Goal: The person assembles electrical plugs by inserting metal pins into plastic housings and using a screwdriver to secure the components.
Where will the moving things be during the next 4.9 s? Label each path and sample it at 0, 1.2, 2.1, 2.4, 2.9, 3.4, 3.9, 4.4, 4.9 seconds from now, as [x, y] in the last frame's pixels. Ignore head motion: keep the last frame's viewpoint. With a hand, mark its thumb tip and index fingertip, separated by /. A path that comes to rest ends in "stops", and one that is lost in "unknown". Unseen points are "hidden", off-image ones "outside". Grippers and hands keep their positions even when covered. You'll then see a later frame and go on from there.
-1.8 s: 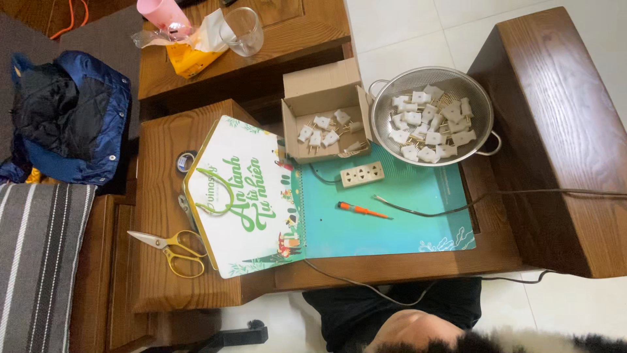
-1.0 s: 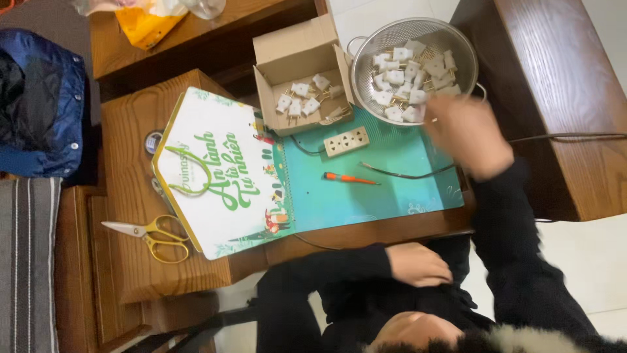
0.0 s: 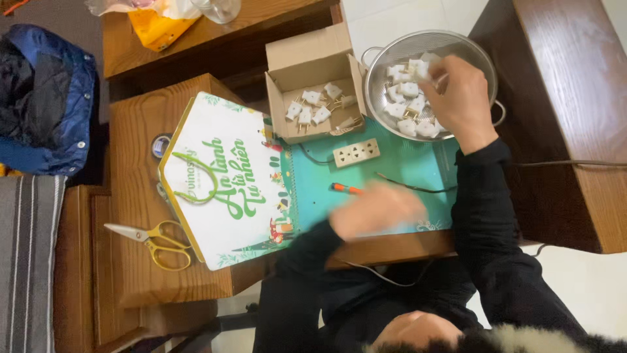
white two-pin plug: [423, 70] [304, 106] [292, 106] [307, 102] [327, 106] [337, 112] [334, 109] [335, 106] [332, 103]
orange screwdriver: [351, 190] [351, 190] [381, 134] [430, 93] [400, 120] [393, 124] [387, 121] [384, 121] [383, 113]
left hand: [418, 224]/[414, 229] [299, 113]/[296, 94] [285, 111]/[286, 93] [299, 111]/[302, 92] [320, 115]/[323, 105] [329, 118]/[334, 116] [324, 115]/[330, 114] [333, 115]/[332, 110] [331, 113]/[329, 108]
right hand: [417, 84]/[433, 82] [366, 178]/[361, 171] [387, 143]/[388, 133] [407, 100]/[411, 89] [400, 121]/[402, 113] [392, 122]/[395, 117] [389, 123]/[389, 118] [393, 116]/[391, 115] [397, 109]/[399, 115]

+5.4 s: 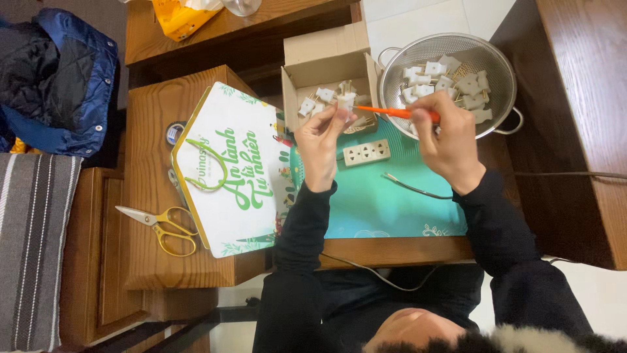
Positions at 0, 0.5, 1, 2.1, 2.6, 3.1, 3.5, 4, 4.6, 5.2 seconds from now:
white two-pin plug: [346, 103] [349, 105] [353, 105] [350, 101] [351, 102] [352, 102] [353, 106] [360, 115] [367, 181] [362, 179]
orange screwdriver: [400, 113] [400, 113] [403, 112] hidden hidden hidden [459, 145] [450, 119] [460, 127] [437, 131]
left hand: [345, 112]/[344, 106] [346, 113]/[346, 109] [346, 110]/[351, 106] [342, 106]/[353, 98] [343, 107]/[353, 99] [343, 107]/[355, 99] [345, 111]/[356, 102] [354, 120]/[363, 111] [374, 189]/[369, 179] [368, 186]/[364, 176]
right hand: [413, 112]/[412, 109] [416, 106]/[412, 106] [413, 113]/[420, 107] [470, 249]/[454, 277] unknown

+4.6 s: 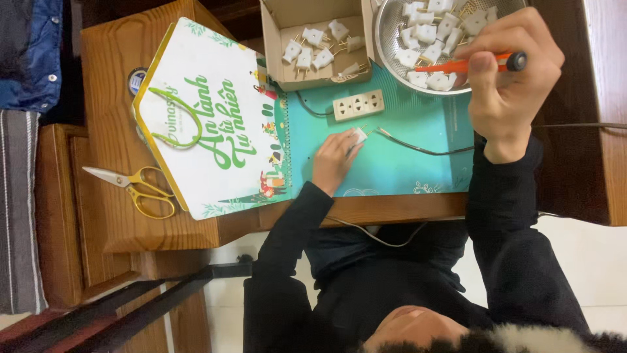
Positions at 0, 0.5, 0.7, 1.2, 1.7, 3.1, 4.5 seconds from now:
white two-pin plug: [358, 136] [352, 134] [353, 132] [338, 94] [335, 94] [342, 54] [350, 72]
orange screwdriver: [468, 66] [440, 72] [435, 74] [375, 88] [368, 83] [403, 58] [405, 70]
left hand: [364, 145]/[359, 134] [358, 141]/[354, 131] [352, 140]/[352, 132] [334, 101]/[341, 99] [328, 100]/[338, 96] [340, 61]/[341, 61] [345, 77]/[347, 78]
right hand: [480, 52]/[461, 55] [442, 61]/[433, 62] [435, 60]/[430, 65] [366, 87]/[376, 84] [362, 81]/[374, 79] [413, 53]/[422, 52] [413, 69]/[422, 58]

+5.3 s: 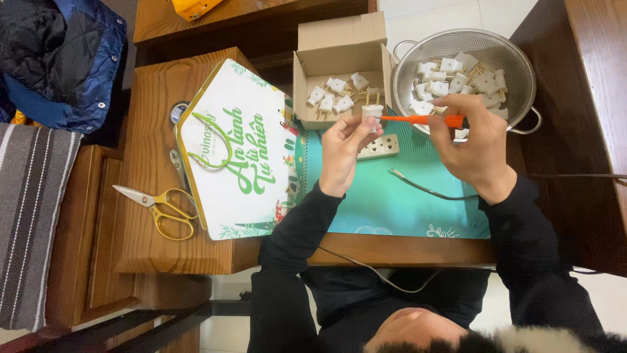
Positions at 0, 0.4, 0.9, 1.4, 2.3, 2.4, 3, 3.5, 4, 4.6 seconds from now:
white two-pin plug: [371, 116] [372, 116] [372, 117] [371, 118] [372, 140] [368, 144] [370, 162] [369, 160] [372, 169] [369, 171]
orange screwdriver: [423, 120] [420, 119] [422, 117] [443, 112] [424, 118] [418, 126] [405, 160] [405, 168] [407, 152] [406, 152]
left hand: [373, 121]/[370, 120] [371, 120]/[371, 120] [368, 119]/[373, 121] [369, 121]/[378, 118] [376, 145]/[374, 134] [367, 148]/[367, 138] [367, 165]/[372, 156] [369, 164]/[370, 156] [368, 175]/[375, 169] [370, 177]/[371, 169]
right hand: [433, 116]/[439, 105] [431, 118]/[436, 110] [426, 116]/[432, 112] [446, 106]/[455, 108] [410, 122]/[408, 113] [402, 137]/[399, 121] [398, 176]/[408, 168] [402, 184]/[413, 175] [401, 164]/[404, 156] [401, 163]/[405, 155]

